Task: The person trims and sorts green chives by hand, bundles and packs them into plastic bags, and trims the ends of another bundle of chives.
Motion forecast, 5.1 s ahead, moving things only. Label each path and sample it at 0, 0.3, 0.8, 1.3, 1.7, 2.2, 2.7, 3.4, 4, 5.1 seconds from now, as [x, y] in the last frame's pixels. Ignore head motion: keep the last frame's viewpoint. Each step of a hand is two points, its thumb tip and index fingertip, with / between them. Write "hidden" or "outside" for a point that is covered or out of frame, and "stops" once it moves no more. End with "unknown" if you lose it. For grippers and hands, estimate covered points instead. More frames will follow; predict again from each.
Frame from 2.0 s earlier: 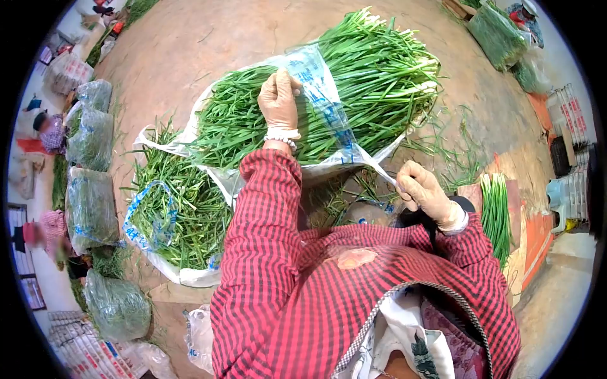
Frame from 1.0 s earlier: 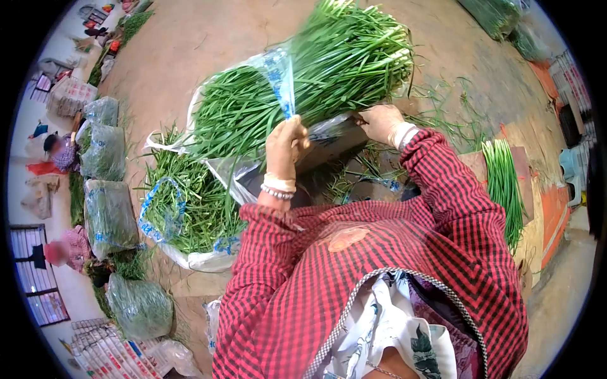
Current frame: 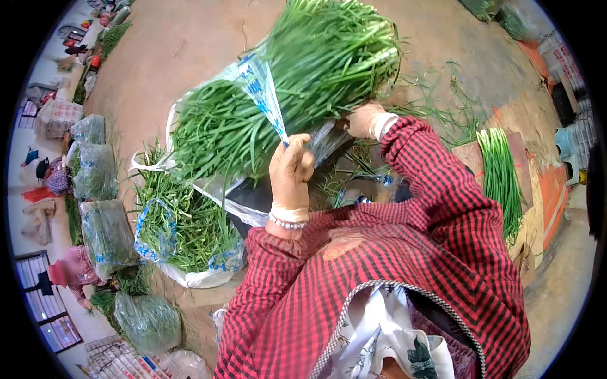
large plastic bag of chives: [283, 99] [277, 103] [276, 104] [256, 105] [272, 98] [271, 103] [293, 85] [282, 94] [272, 72] [272, 72]
left hand: [293, 139]/[306, 137] [305, 152]/[320, 153] [226, 165]/[229, 155] [128, 112]/[125, 106] [188, 144]/[191, 141] [159, 168]/[145, 159] [248, 89]/[228, 76] [251, 90]/[230, 79] [361, 63]/outside [346, 46]/[323, 16]
right hand: [347, 128]/[350, 122] [338, 123]/[341, 118] [337, 135]/[341, 129] [368, 195]/[373, 202] [364, 192]/[366, 199] [380, 186]/[382, 183] [377, 200]/[381, 198] [378, 194]/[377, 187] [400, 22]/[386, 17] [382, 7]/[367, 2]

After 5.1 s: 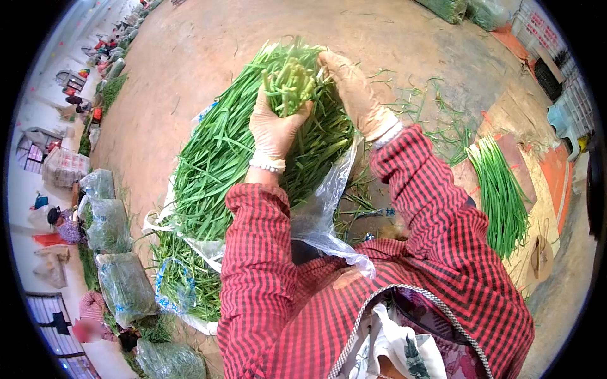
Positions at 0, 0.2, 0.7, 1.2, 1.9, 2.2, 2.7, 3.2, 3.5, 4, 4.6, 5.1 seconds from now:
handful of green chives: [287, 95] [306, 99] [270, 95] [274, 95] [242, 128] [163, 183] [120, 223] [186, 212] [433, 185] [420, 233] [390, 201] [361, 218]
left hand: [312, 105]/[286, 78] [328, 123]/[278, 70] [297, 95]/[275, 81] [300, 97]/[274, 79] [244, 108]/[225, 93] [86, 183]/[89, 157] [53, 217]/[60, 197] [104, 148]/[125, 75] [364, 127]/[391, 115] [386, 195]/[408, 195] [397, 205]/[402, 206] [345, 262]/[346, 241]
right hand: [337, 56]/[324, 52] [309, 73]/[301, 61] [373, 42]/[348, 32] [350, 56]/[335, 53] [304, 84]/[297, 83] [307, 86]/[304, 84] [292, 81]/[299, 99] [250, 323]/[52, 278] [429, 206]/[422, 164] [403, 207]/[407, 204] [406, 205]/[404, 205] [407, 150]/[403, 142]

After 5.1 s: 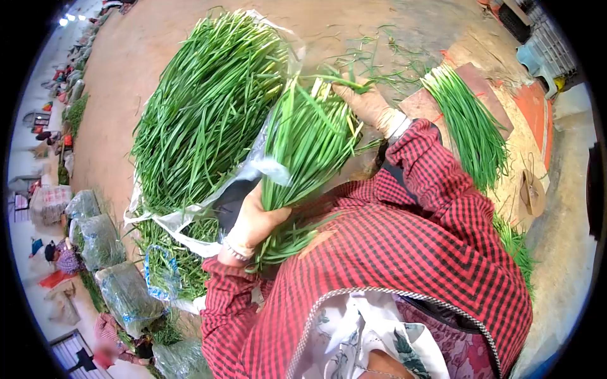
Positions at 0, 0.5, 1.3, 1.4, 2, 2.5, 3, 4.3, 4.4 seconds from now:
handful of green chives: [299, 161] [254, 180] [271, 165] [272, 163] [265, 171] [293, 193] [309, 195] [296, 200] [296, 202]
left hand: [290, 209]/[289, 187] [259, 240]/[254, 221] [271, 228]/[267, 205] [272, 227]/[268, 204] [266, 232]/[262, 210] [276, 248]/[278, 223] [268, 243]/[277, 213] [247, 225]/[273, 197] [245, 228]/[270, 201]
right hand: [335, 87]/[332, 81] [364, 98]/[372, 89] [330, 105]/[328, 102] [332, 100]/[329, 96] [362, 94]/[360, 86] [361, 96]/[359, 84] [344, 165]/[321, 131] [325, 165]/[330, 156] [331, 160]/[334, 154]

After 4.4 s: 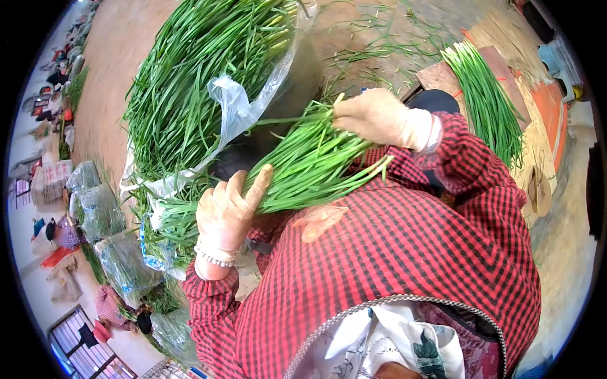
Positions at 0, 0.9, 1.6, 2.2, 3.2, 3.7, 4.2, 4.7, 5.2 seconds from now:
handful of green chives: [299, 169] [303, 175] [292, 172] [303, 169] [287, 167] [289, 167] [282, 140] [296, 136] [319, 159]
left hand: [241, 197]/[270, 167] [247, 203]/[269, 177] [239, 195]/[262, 167] [243, 190]/[260, 171] [225, 197]/[237, 178] [224, 195]/[237, 173] [252, 201]/[244, 162] [287, 196]/[284, 178] [296, 217]/[298, 191]
right hand: [342, 123]/[346, 117] [378, 79]/[381, 75] [330, 123]/[333, 120] [385, 97]/[389, 103] [381, 87]/[381, 81] [351, 110]/[343, 138] [424, 54]/[416, 54] [411, 60]/[412, 33] [359, 89]/[351, 83]

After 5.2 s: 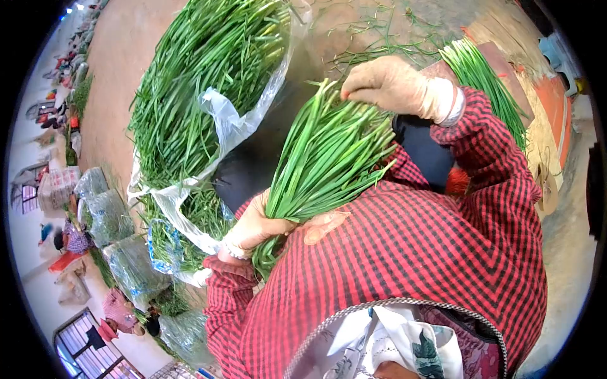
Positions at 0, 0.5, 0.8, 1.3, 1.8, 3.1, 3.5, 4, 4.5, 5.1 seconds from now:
handful of green chives: [318, 166] [316, 174] [312, 172] [320, 180] [324, 180] [317, 177] [314, 167] [297, 135] [305, 131] [312, 135]
left hand: [296, 223]/[298, 197] [288, 234]/[296, 203] [288, 231]/[294, 200] [290, 238]/[302, 203] [295, 236]/[306, 206] [295, 230]/[301, 195] [293, 221]/[298, 183] [288, 194]/[286, 175] [296, 197]/[296, 175] [305, 192]/[303, 172]
right hand: [355, 94]/[347, 89] [420, 22]/[420, 18] [364, 96]/[358, 84] [344, 116]/[343, 113] [328, 98]/[333, 95] [326, 140]/[325, 129] [361, 84]/[367, 81] [365, 62]/[361, 56] [368, 52]/[368, 49] [354, 71]/[359, 66]

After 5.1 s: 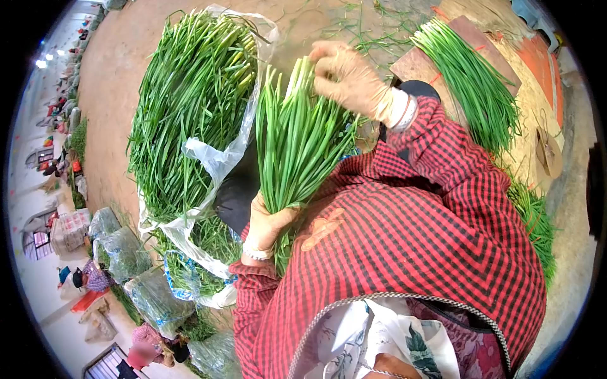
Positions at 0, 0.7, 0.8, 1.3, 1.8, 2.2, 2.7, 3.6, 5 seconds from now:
handful of green chives: [294, 152] [274, 145] [271, 147] [274, 154] [260, 150] [268, 153] [269, 150] [280, 146] [263, 149]
left hand: [297, 207]/[291, 188] [279, 208]/[281, 185] [279, 208]/[279, 188] [271, 213]/[283, 184] [258, 197]/[281, 190] [273, 200]/[285, 186] [282, 203]/[284, 185] [293, 200]/[284, 182] [277, 207]/[271, 196]
right hand: [319, 83]/[324, 77] [317, 101]/[317, 103] [312, 100]/[319, 107] [348, 80]/[354, 92] [318, 112]/[308, 68] [330, 58]/[323, 70] [402, 33]/[398, 31] [335, 69]/[341, 66] [345, 73]/[340, 66]

